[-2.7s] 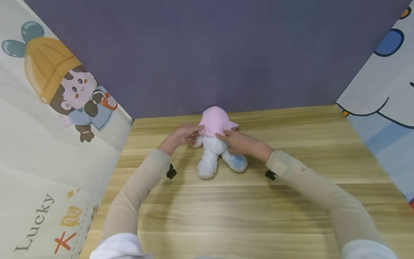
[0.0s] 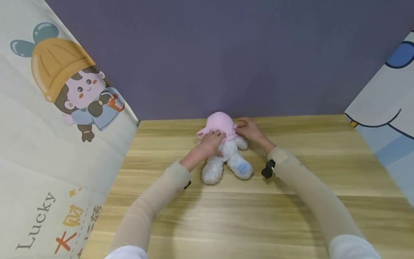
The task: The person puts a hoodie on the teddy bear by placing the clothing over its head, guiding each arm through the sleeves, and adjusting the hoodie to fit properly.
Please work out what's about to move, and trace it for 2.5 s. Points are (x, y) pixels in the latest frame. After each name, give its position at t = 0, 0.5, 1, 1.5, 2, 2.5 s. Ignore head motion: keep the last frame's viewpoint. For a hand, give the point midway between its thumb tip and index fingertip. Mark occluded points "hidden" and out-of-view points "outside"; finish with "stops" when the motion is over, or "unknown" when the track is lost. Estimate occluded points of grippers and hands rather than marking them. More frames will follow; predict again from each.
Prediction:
white plush teddy bear: (224, 147) (223, 151) (218, 161) (217, 161) (217, 160) (214, 154)
small pink hoodie: (220, 126) (219, 128) (217, 137) (216, 137) (217, 137) (212, 131)
left hand: (226, 147) (225, 150) (221, 160) (220, 161) (220, 161) (216, 154)
right hand: (239, 124) (238, 128) (245, 137) (246, 137) (242, 140) (222, 152)

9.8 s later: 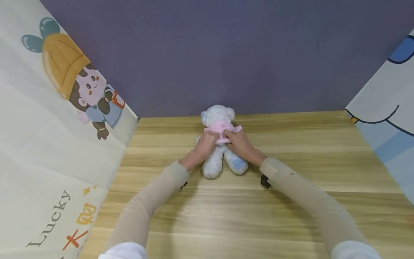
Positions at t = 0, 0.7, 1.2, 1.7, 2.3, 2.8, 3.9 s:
white plush teddy bear: (221, 144) (220, 141) (222, 143) (220, 145) (219, 149) (220, 149) (227, 131)
small pink hoodie: (221, 131) (220, 137) (222, 137) (221, 138) (219, 141) (220, 139) (225, 120)
left hand: (217, 143) (214, 147) (217, 140) (220, 117) (218, 126) (211, 151) (214, 133)
right hand: (227, 141) (229, 148) (232, 153) (230, 157) (230, 161) (233, 154) (239, 127)

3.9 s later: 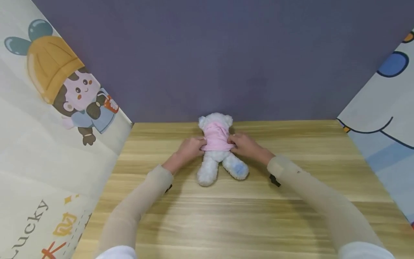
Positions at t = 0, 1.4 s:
left hand: (204, 149) (222, 116)

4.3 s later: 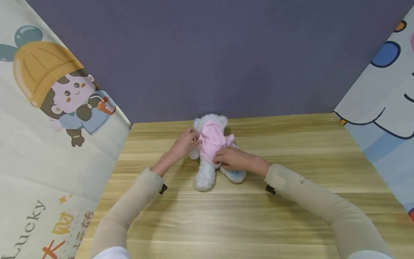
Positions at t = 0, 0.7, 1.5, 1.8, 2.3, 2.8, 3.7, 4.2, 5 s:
white plush teddy bear: (213, 152) (212, 152) (203, 171) (202, 169) (204, 171) (202, 178) (202, 183) (192, 194) (195, 191)
small pink hoodie: (213, 143) (212, 142) (203, 162) (203, 160) (204, 160) (202, 167) (203, 174) (192, 185) (198, 180)
left hand: (202, 142) (202, 141) (191, 171) (188, 172) (190, 175) (192, 186) (189, 195) (175, 182) (175, 179)
right hand: (221, 166) (220, 167) (207, 188) (215, 172) (221, 171) (220, 180) (220, 197) (219, 186) (228, 179)

